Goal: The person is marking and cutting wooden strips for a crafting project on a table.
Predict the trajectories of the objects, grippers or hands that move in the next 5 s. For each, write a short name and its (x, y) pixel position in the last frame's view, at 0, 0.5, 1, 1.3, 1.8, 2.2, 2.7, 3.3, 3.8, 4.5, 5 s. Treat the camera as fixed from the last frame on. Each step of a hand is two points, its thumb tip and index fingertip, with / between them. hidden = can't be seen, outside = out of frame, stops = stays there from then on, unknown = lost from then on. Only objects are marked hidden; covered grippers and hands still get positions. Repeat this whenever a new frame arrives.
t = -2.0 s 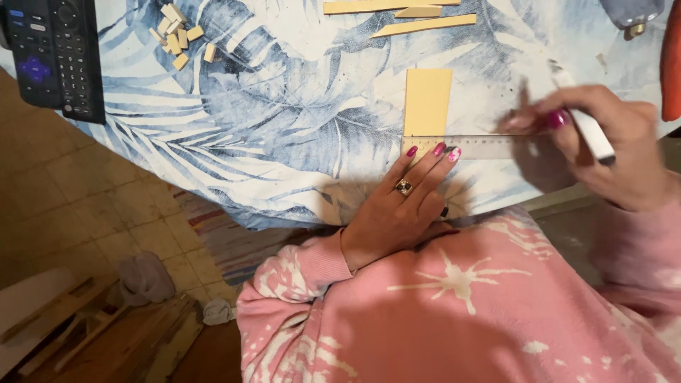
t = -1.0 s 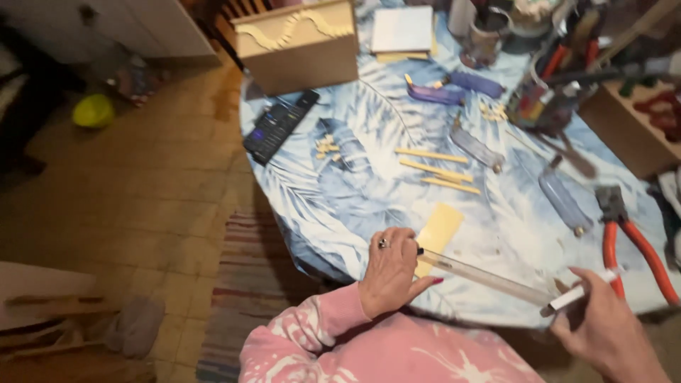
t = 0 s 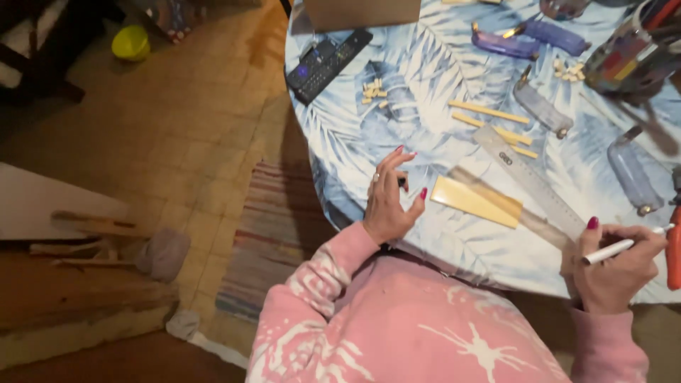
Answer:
yellow rectangular sheet: (476, 202) (476, 202) (468, 201) (470, 204) (472, 233) stops
clear plastic ruler: (534, 184) (542, 178) (539, 211) (540, 203) (535, 222) (476, 247) (482, 254) (486, 263) (492, 260) (492, 263) (496, 266)
white marker: (620, 247) (624, 244) (615, 263) (620, 263) (633, 277) (567, 254) (581, 271) (590, 282) (592, 277) (594, 281) (597, 283)
black marker cap: (402, 183) (420, 183) (415, 188) (416, 197) (421, 221) (461, 289) (466, 297) (471, 300) (475, 303) (476, 305) (479, 308)
left hand: (421, 193)/(409, 170) (443, 217)/(424, 159) (429, 206)/(429, 172) (434, 217)/(430, 179) (442, 238)/(433, 199) (465, 302)/(451, 279) (477, 298)/(454, 284) (487, 307)/(461, 286) (484, 313)/(455, 287) (483, 305)/(459, 291) (477, 303)/(458, 293)
right hand: (594, 233)/(620, 241) (597, 236)/(620, 240) (585, 256)/(608, 258) (598, 255)/(612, 256) (601, 263)/(624, 269) (535, 258)/(553, 249) (526, 283)/(563, 263) (537, 285)/(574, 273) (538, 281)/(575, 270) (540, 283)/(576, 271) (542, 285)/(579, 273)

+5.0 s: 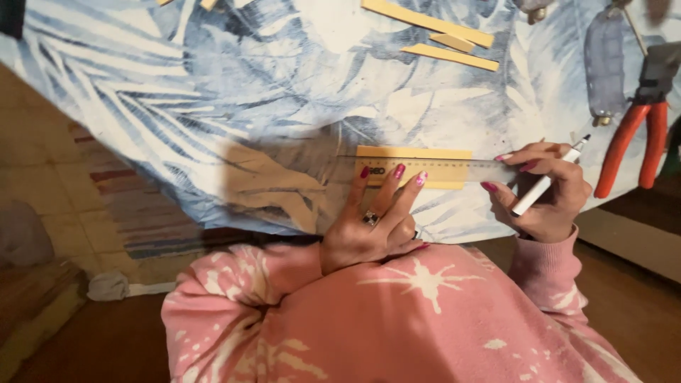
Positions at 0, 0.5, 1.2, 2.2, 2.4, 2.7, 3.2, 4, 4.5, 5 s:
black marker cap: (415, 234) (414, 235) (377, 216) (398, 236) (396, 238) (401, 236) stops
left hand: (412, 227)/(388, 218) (409, 228)/(393, 213) (365, 223)/(384, 196) (401, 234)/(384, 223) (403, 248)/(384, 226) (407, 236)/(385, 225) (404, 222)/(388, 219) (404, 235)/(384, 223) (407, 237)/(389, 222) (406, 226)/(390, 220)

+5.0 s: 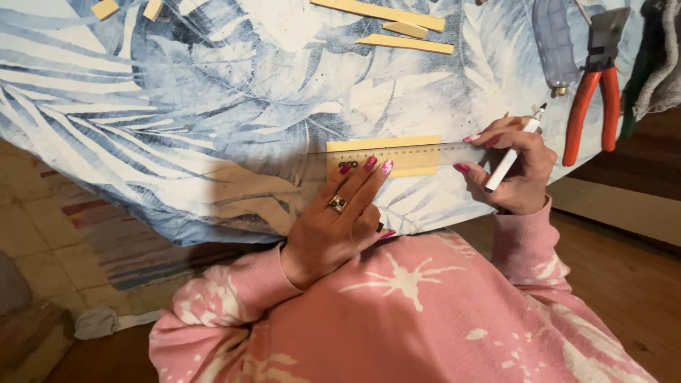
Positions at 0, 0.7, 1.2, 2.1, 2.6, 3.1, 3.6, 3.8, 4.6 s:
clear plastic ruler: (402, 159) (395, 162) (396, 164) (378, 167) (374, 163) (372, 163) (372, 163) (373, 162) (382, 164)
white marker: (514, 149) (515, 148) (517, 151) (421, 137) (386, 134) (381, 137) (384, 135) (393, 129) (454, 128)
left hand: (379, 216)/(363, 212) (380, 226)/(361, 219) (376, 217)/(362, 215) (388, 236)/(374, 212) (383, 230)/(373, 207) (382, 227)/(371, 208) (382, 228)/(370, 208) (382, 228)/(370, 210) (378, 219)/(366, 209)
right hand: (455, 164)/(496, 143) (454, 165)/(495, 141) (457, 167)/(495, 141) (406, 143)/(399, 130) (370, 141)/(369, 137) (364, 143)/(364, 139) (365, 139)/(367, 138) (374, 136)/(380, 137) (431, 137)/(431, 136)

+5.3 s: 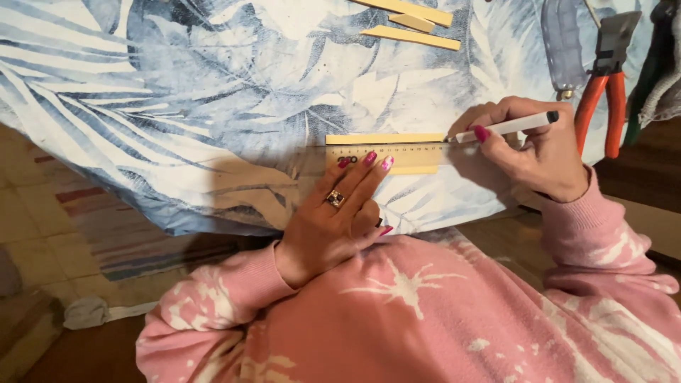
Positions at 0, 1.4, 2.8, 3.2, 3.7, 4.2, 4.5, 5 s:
yellow rectangular sheet: (384, 154) (388, 100) (405, 117) (405, 117) (421, 140) (396, 156) (388, 142) (401, 144)
clear plastic ruler: (399, 155) (539, 50) stops
white marker: (502, 128) (585, 125) (477, 156) (480, 144) (491, 31) stops
black marker cap: (379, 222) (381, 93) (421, 184) (429, 176) (468, 70) stops
translucent gray-blue glass cutter: (562, 43) (562, 43) (562, 43) (562, 43) (581, 28) (602, 11) (534, 129) (512, 156)
left hand: (380, 215)/(360, 209) (420, 150)/(370, 113) (433, 202)/(421, 190) (434, 192)/(421, 181) (403, 193)/(457, 102) (386, 178)/(437, 111) (382, 176)/(397, 118) (389, 219)/(335, 152)
right hand: (482, 133)/(484, 134) (573, 139)/(613, 122) (475, 167)/(470, 161) (487, 150)/(481, 150) (577, 34)/(604, 23) (604, 37)/(626, 18) (571, 145)/(553, 117) (505, 171)/(492, 138)

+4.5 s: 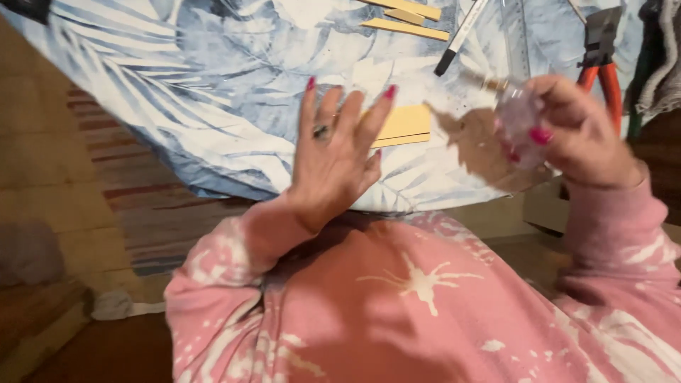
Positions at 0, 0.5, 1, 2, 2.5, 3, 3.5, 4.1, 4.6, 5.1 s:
translucent gray-blue glass cutter: (517, 117) (491, 138) (497, 141) (487, 136) (485, 135) (481, 134) (488, 138) (485, 139) (484, 143) (481, 143)
left hand: (378, 154)/(386, 92) (383, 192)/(338, 128) (374, 197)/(342, 129) stops
right hand: (544, 125)/(528, 101) (493, 158)/(482, 127) (504, 161)/(500, 135) (498, 157)/(485, 135) (496, 153)/(486, 132) (489, 152)/(486, 132) (499, 157)/(492, 131) (497, 157)/(494, 133) (497, 160)/(502, 141) (495, 162)/(494, 139)

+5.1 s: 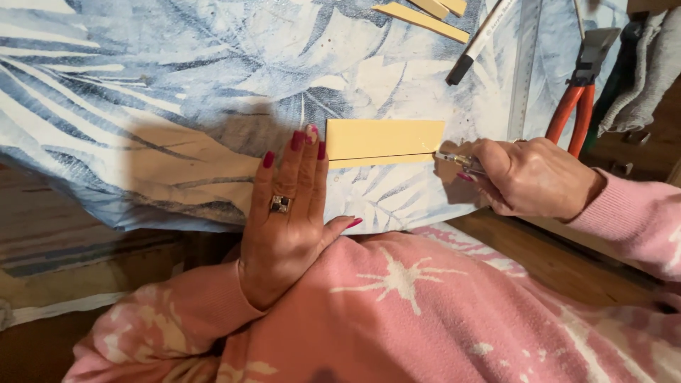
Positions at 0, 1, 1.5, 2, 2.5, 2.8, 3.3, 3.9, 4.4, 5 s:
translucent gray-blue glass cutter: (479, 166) (478, 165) (478, 166) (471, 163) (470, 164) (468, 164) (459, 165) (449, 167) (442, 167) (429, 169)
right hand: (480, 179)/(482, 154) (481, 177)/(484, 154) (480, 180)/(488, 158) (470, 178)/(471, 153) (470, 178)/(474, 152) (466, 176)/(474, 152) (460, 180)/(477, 160) (454, 183)/(466, 159) (447, 184)/(458, 163) (433, 189)/(444, 164)

